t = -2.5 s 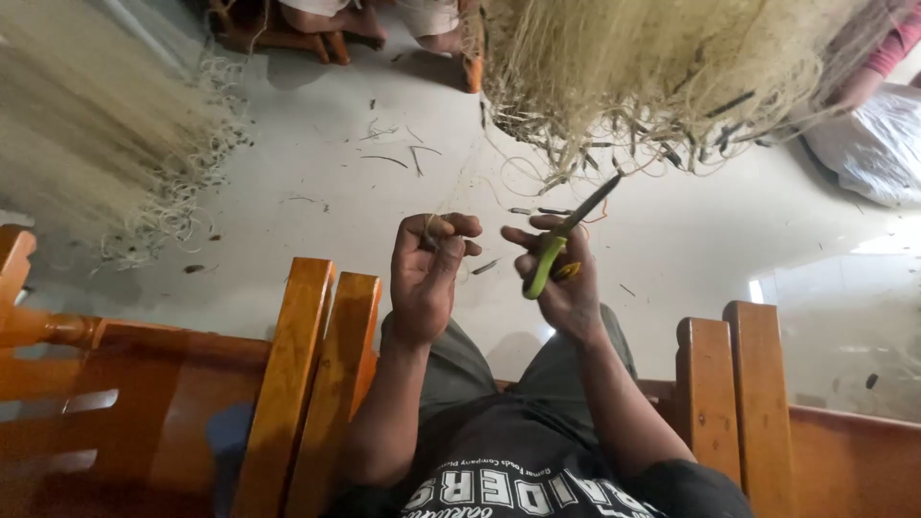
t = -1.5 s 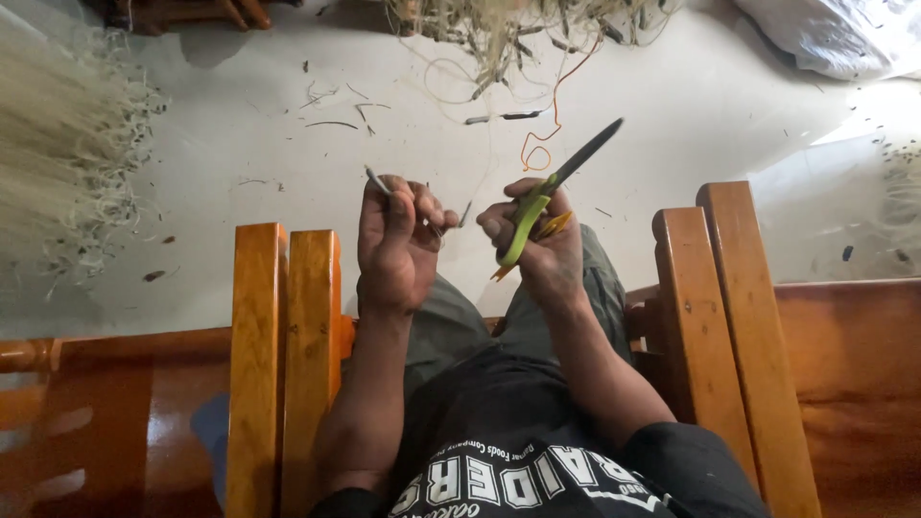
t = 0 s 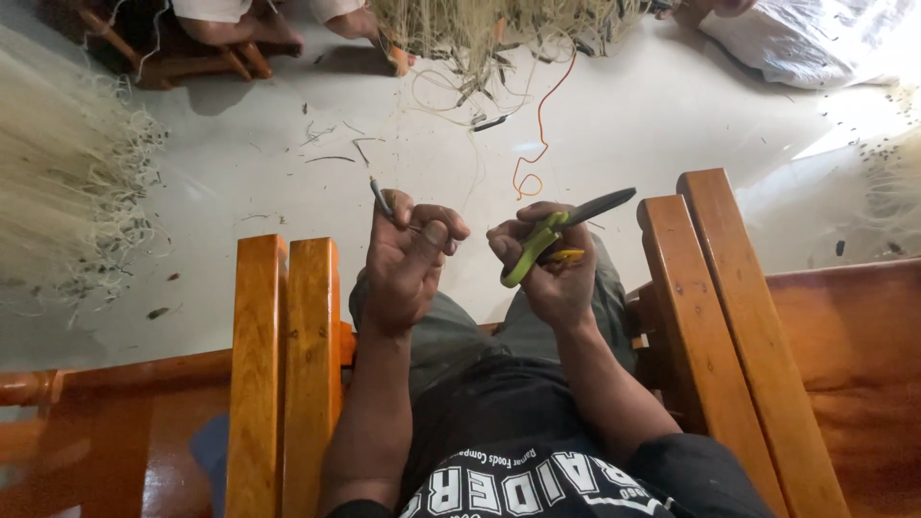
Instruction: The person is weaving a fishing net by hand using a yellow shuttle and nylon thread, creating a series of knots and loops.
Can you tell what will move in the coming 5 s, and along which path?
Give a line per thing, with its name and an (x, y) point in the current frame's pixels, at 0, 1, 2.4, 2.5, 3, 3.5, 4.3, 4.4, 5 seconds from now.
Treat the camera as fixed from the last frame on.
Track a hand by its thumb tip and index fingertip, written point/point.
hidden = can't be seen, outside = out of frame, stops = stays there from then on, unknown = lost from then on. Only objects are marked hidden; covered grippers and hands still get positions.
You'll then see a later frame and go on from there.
green-handled scissors: (558, 222) (498, 237) (517, 110) (534, 118) (588, 144) (653, 185) (750, 263) (755, 267) (731, 230)
yellow netting shuttle: (561, 258) (523, 251) (487, 167) (498, 174) (540, 195) (595, 235) (684, 277) (688, 277) (666, 251)
pale nylon fishing net with sinkers: (511, 32) (500, 12) outside outside outside outside outside outside outside
short piece of line with gray sinker: (380, 197) (385, 184) (302, 185) (279, 171) (162, 155) (288, 57) hidden hidden hidden
left hand: (437, 227)/(405, 220) (454, 203)/(410, 205) (324, 198)/(324, 208) (283, 184)/(305, 197) (169, 165)/(207, 195) (364, 81)/(315, 69) (408, 32)/outside outside (484, 68)/outside
right hand: (490, 243)/(519, 211) (496, 236)/(494, 201) (460, 113)/(482, 106) (467, 126)/(497, 114) (515, 144)/(542, 132) (563, 197)/(589, 178) (605, 265)/(637, 238) (611, 271)/(640, 251) (620, 229)/(650, 212)

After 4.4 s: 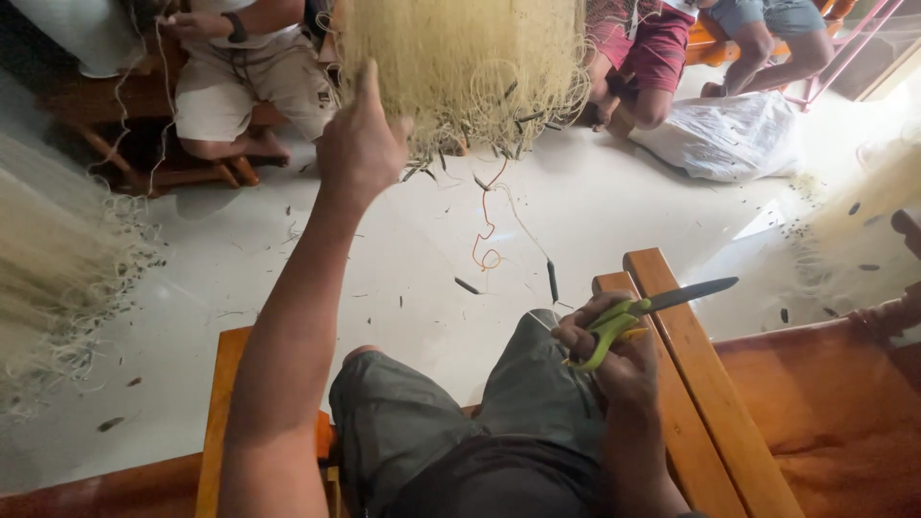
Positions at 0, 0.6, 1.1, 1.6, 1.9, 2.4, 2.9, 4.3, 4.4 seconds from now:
green-handled scissors: (638, 308) (624, 285) (614, 279) (615, 276) (605, 265) (649, 309) (619, 307) stops
yellow netting shuttle: (625, 335) (608, 316) (601, 314) (601, 312) (618, 282) (708, 321) (644, 233) (600, 173) (597, 177)
pale nylon fishing net with sinkers: (463, 72) (467, 76) (463, 77) (455, 75) (457, 82) (454, 86) (445, 85) (459, 103) (455, 105)
left hand: (407, 121)/(368, 61) (443, 178)/(329, 92) (433, 187)/(310, 127) (414, 200)/(296, 145) (395, 217)/(291, 157) (382, 221)/(312, 163) (530, 259)/(455, 170) (446, 230)/(380, 167) (447, 229)/(379, 168)
right hand: (562, 335)/(584, 316) (568, 299)/(590, 284) (561, 288)/(589, 273) (557, 287)/(585, 272) (603, 298)/(616, 261) (670, 317)/(657, 289) (641, 210)/(617, 214) (609, 145)/(559, 142) (598, 152)/(557, 151)

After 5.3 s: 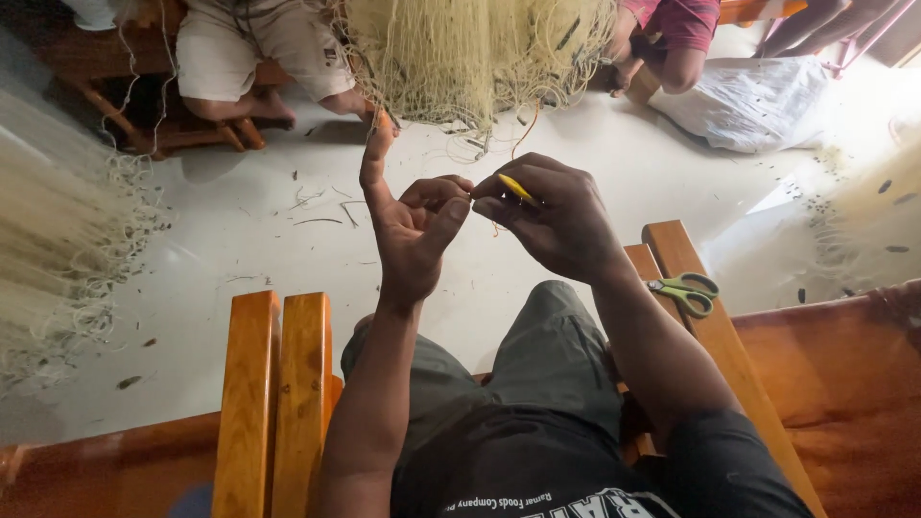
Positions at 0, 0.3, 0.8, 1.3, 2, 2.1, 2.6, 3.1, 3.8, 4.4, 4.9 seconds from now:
yellow netting shuttle: (521, 193) (528, 171) (532, 178) (535, 186) (535, 188) (531, 185) (565, 139) (556, 141) (542, 133) (514, 188) (541, 184)
pale nylon fishing net with sinkers: (475, 60) (477, 65) (482, 69) (488, 78) (481, 79) (478, 78) (473, 74) (480, 76) stops
left hand: (466, 198)/(379, 124) (458, 184)/(374, 119) (466, 187)/(362, 128) (469, 198)/(379, 136) (470, 196)/(383, 140) (467, 199)/(389, 149) (452, 198)/(399, 163) (525, 249)/(447, 167) (455, 194)/(408, 168) (455, 194)/(407, 172) (449, 200)/(400, 161)
right hand: (481, 202)/(482, 196) (480, 176)/(483, 177) (483, 177)/(479, 172) (479, 185)/(479, 183) (481, 189)/(478, 184) (493, 191)/(482, 162) (558, 142)/(540, 92) (559, 139)/(522, 94) (538, 148)/(528, 126) (473, 221)/(477, 176) (486, 180)/(485, 173)

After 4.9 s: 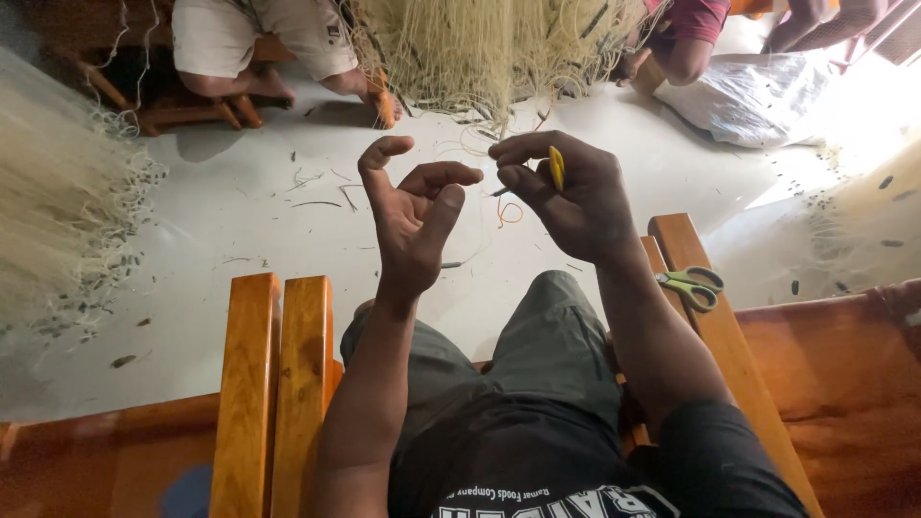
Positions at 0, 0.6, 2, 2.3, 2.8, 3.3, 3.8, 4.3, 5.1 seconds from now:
yellow netting shuttle: (555, 171) (562, 177) (539, 156) (506, 158) (476, 299) (501, 202) (493, 187) (547, 241) (529, 198)
pale nylon fishing net with sinkers: (497, 58) (490, 61) (491, 54) (489, 50) (484, 50) (482, 46) (492, 45) (510, 51) (512, 61)
left hand: (459, 187)/(410, 145) (465, 188)/(405, 147) (458, 189)/(394, 161) (472, 192)/(415, 164) (480, 181)/(420, 148) (467, 184)/(404, 152) (473, 185)/(413, 158) (475, 185)/(423, 161) (481, 191)/(426, 173)
right hand: (499, 166)/(498, 159) (498, 178)/(497, 175) (516, 160)/(496, 150) (479, 181)/(479, 146) (455, 352)/(459, 361) (509, 215)/(509, 201) (509, 191)/(508, 175) (536, 253)/(527, 232) (531, 215)/(508, 207)

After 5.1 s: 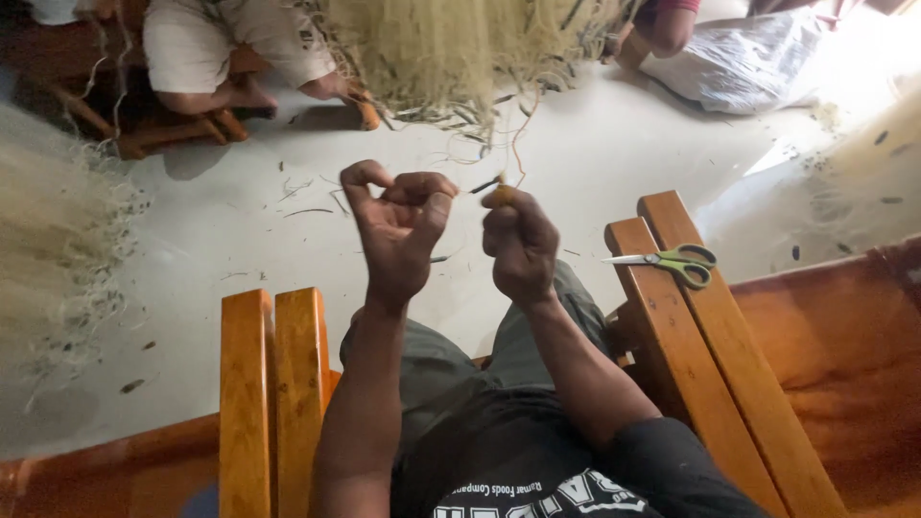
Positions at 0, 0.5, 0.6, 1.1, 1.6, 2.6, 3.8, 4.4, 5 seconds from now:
yellow netting shuttle: (504, 194) (470, 365) (480, 274) (491, 147) (562, 199) (484, 359) (660, 228) (594, 249) (714, 291)
pale nylon fishing net with sinkers: (468, 58) (454, 35) (445, 32) (443, 25) (453, 25) (466, 38) (447, 33) (468, 39) (485, 29)
left hand: (450, 193)/(392, 179) (416, 187)/(387, 165) (392, 169)/(391, 174) (388, 161)/(389, 166) (448, 155)/(448, 160) (490, 189)/(448, 168) (485, 154)/(487, 158) (527, 156)/(548, 169) (607, 153)/(649, 179)
right hand: (507, 211)/(483, 206) (451, 370)/(443, 369) (505, 277)/(477, 272) (465, 156)/(450, 146) (565, 243)/(536, 189) (473, 362)/(463, 354) (652, 249)/(678, 213) (611, 251)/(596, 239) (746, 292)/(726, 273)

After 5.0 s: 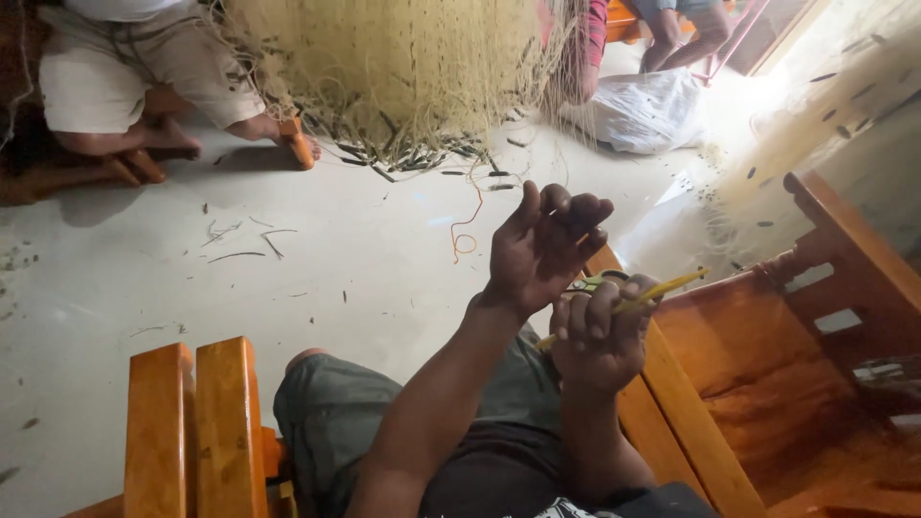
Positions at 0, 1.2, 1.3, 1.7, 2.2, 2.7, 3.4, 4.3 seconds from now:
yellow netting shuttle: (626, 305) (578, 287) (557, 292) (421, 356) (406, 388) (436, 149) (355, 355) (355, 215)
pale nylon fishing net with sinkers: (410, 79) (385, 76) (382, 79) (382, 86) (379, 90) (359, 90) (382, 91) (364, 89)
left hand: (527, 188)/(563, 210) (417, 182)/(439, 184) (398, 184)/(416, 185) (319, 213)/(331, 205) (392, 230)/(329, 215) (370, 250)/(304, 235) (368, 244)/(295, 210) (301, 220)/(301, 205)
right hand: (652, 304)/(633, 288) (597, 285)/(576, 279) (571, 292)/(551, 286) (428, 357)/(404, 354) (408, 384)/(385, 380) (381, 181)/(380, 192) (339, 367)/(316, 386) (340, 221)/(335, 196)

